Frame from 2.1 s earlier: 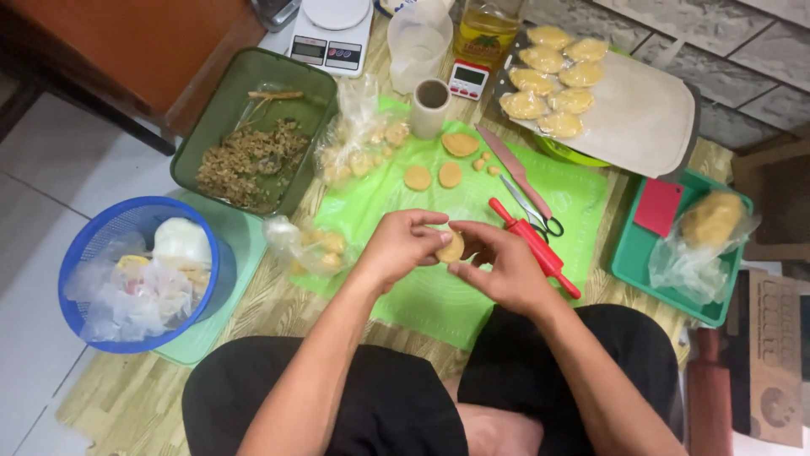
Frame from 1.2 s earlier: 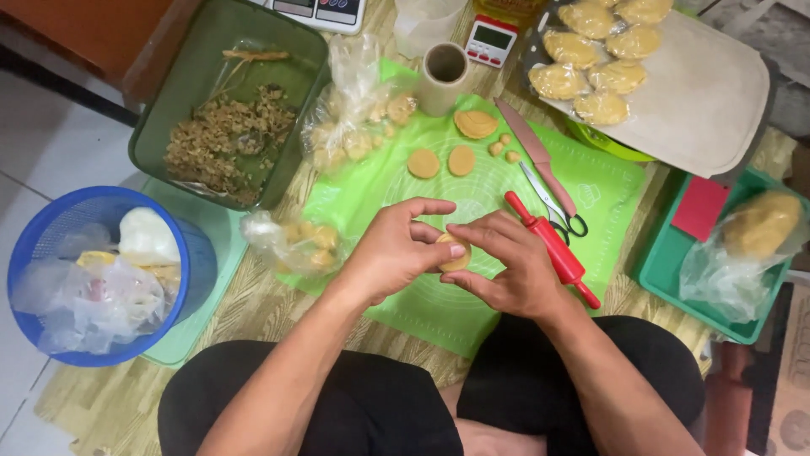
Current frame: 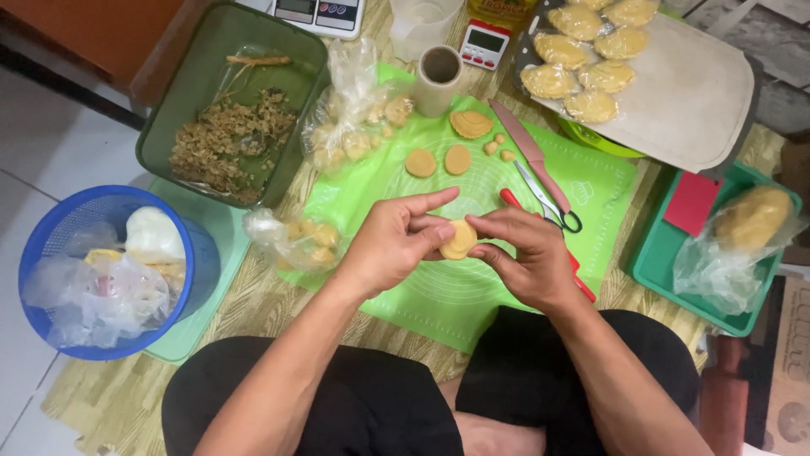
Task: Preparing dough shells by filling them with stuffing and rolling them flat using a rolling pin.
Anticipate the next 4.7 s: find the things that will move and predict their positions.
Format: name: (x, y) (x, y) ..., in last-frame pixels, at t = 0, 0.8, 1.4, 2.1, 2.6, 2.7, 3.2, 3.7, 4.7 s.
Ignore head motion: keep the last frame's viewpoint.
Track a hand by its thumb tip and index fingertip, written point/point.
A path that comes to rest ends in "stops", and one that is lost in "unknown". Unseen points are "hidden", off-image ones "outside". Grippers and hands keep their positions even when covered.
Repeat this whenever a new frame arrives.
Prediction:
round yellow dough disc: (458, 239) (461, 241) (449, 238) (427, 229) stops
red rolling pin: (564, 257) (564, 257) (564, 257) (525, 210) (433, 230) (436, 229) (440, 251) (438, 235) (441, 242)
left hand: (448, 230)/(453, 192) (449, 227)/(459, 210) (452, 242)/(450, 212) (424, 246)/(421, 202) (412, 247)/(407, 201) (418, 248)/(414, 220) (419, 276)/(413, 245) (411, 231)/(405, 228) (429, 260)/(414, 233)
right hand: (467, 250)/(467, 219) (456, 265)/(459, 214) (502, 218)/(507, 183) (518, 241)/(540, 211) (456, 249)/(438, 215) (454, 246)/(439, 215) (461, 272)/(460, 236) (457, 237)/(460, 228) (457, 265)/(460, 236)

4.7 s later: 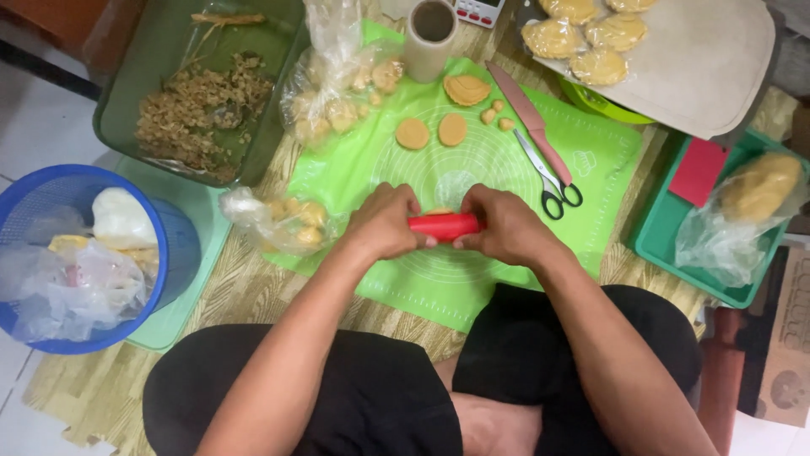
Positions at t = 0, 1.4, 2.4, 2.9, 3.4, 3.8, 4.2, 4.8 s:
red rolling pin: (444, 225) (435, 209) (426, 216) (416, 197) (436, 193) (417, 209) (402, 230) (423, 208)
left hand: (431, 244)/(414, 215) (387, 207)/(390, 199) (365, 240)/(369, 246) (360, 223)/(363, 231) (376, 177)/(382, 169) (365, 185)/(388, 177) (348, 197)/(358, 194) (368, 190)/(366, 187)
right hand: (460, 249)/(464, 217) (456, 227)/(459, 211) (474, 205)/(469, 198) (459, 181)/(453, 174) (488, 223)/(482, 212) (452, 249)/(452, 249) (440, 264)/(446, 262) (470, 231)/(466, 230)

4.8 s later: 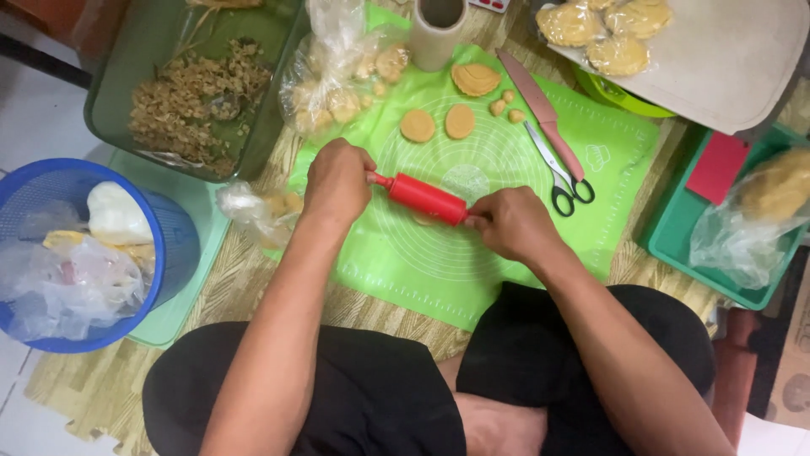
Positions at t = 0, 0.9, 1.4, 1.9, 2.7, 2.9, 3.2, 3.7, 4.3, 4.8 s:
round yellow dough disc: (430, 214) (432, 224) (439, 220) (463, 204) (470, 197) (472, 188) (451, 203) (426, 192) (423, 188) (421, 187)
red rolling pin: (428, 199) (439, 237) (441, 249) (457, 295) stops
small piece of dough: (516, 115) (516, 115) (516, 115) (516, 115) (516, 115) (516, 115) (516, 115) (515, 114) (475, 177) (457, 218)
left hand: (370, 179)/(368, 176) (413, 265)/(423, 203) (438, 215)/(437, 218) (462, 201)/(471, 167) (462, 187)/(471, 170) (450, 168)/(462, 146) (446, 158)/(458, 171) (412, 202)/(433, 170) (401, 183)/(417, 151) (422, 233)/(389, 226)
right hand: (476, 222)/(472, 221) (480, 230)/(480, 228) (493, 246)/(491, 236) (479, 207)/(478, 197) (484, 194)/(482, 185) (486, 189)/(487, 181) (478, 196)/(476, 186) (523, 139)/(518, 108) (480, 188)/(478, 173) (462, 219)/(460, 214)

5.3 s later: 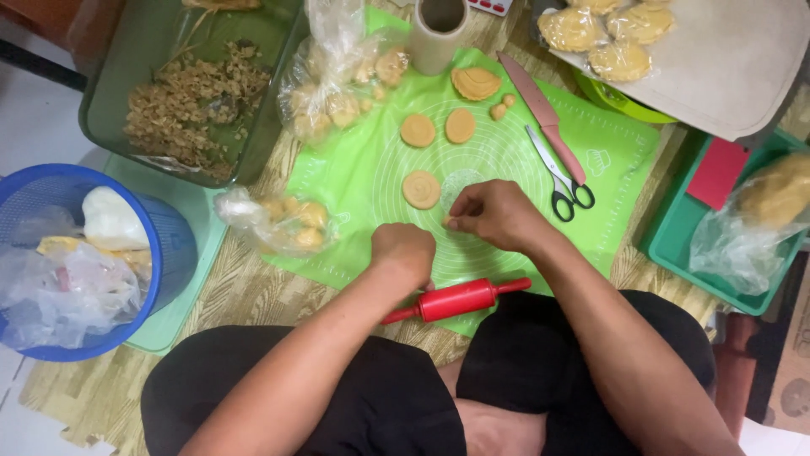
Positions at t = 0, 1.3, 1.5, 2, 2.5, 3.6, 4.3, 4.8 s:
left hand: (424, 285)/(410, 264) (434, 221)/(415, 250) (436, 220)/(414, 249) (442, 216)/(417, 251) (438, 216)/(418, 251) (444, 215)/(414, 236) (434, 226)/(413, 249) (435, 230)/(416, 251)
right hand: (454, 231)/(456, 218) (459, 216)/(477, 222) (456, 209)/(475, 220) (453, 207)/(475, 219) (451, 207)/(474, 218) (462, 221)/(480, 227) (457, 230)/(471, 224) (452, 212)/(481, 219)

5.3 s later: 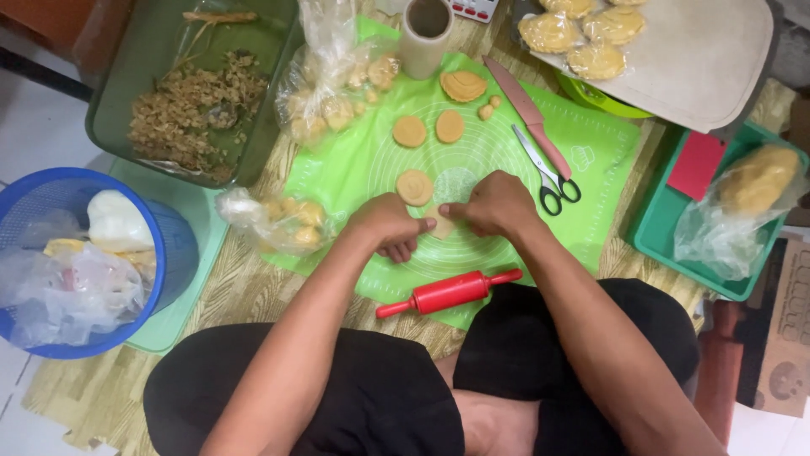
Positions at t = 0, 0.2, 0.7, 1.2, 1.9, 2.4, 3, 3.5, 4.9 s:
round yellow dough disc: (414, 187) (414, 187) (414, 187) (412, 187) (404, 174) (389, 171) stops
red rolling pin: (449, 293) (449, 293) (449, 293) (449, 293) (447, 296) (450, 271) (435, 218) (434, 256) (443, 248)
left hand: (429, 226)/(410, 250) (426, 221)/(411, 249) (426, 216)/(410, 248) (399, 178)/(378, 173) (401, 178)/(395, 168) (405, 287)/(397, 271) (376, 223)/(374, 231) (370, 247)/(373, 250) (386, 266)/(389, 270)
right hand: (447, 205)/(472, 221) (447, 204)/(470, 221) (445, 199)/(472, 222) (454, 205)/(469, 217) (499, 287)/(493, 275) (500, 253)/(490, 260) (482, 216)/(481, 217) (487, 257)/(477, 258) (492, 229)/(481, 232)

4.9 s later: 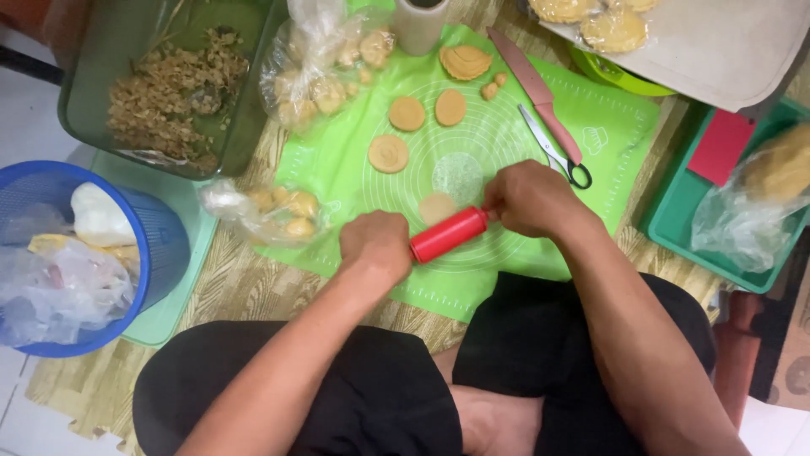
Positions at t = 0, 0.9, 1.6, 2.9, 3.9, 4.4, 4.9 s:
round yellow dough disc: (389, 153) (389, 153) (389, 153) (389, 153) (409, 140) (414, 149) (441, 174)
red rolling pin: (448, 233) (438, 179) (473, 229) (422, 298) stops
left hand: (389, 251)/(392, 255) (382, 211)/(366, 205) (428, 276)/(425, 273) (361, 198)/(363, 198) (405, 143)/(404, 133) (408, 150)/(415, 136) (432, 172)/(434, 147)
right hand: (501, 212)/(489, 215) (489, 162)/(484, 160) (514, 192)/(501, 199) (472, 194)/(465, 184) (451, 190)/(437, 187) (445, 194)/(433, 193) (467, 214)/(464, 214)

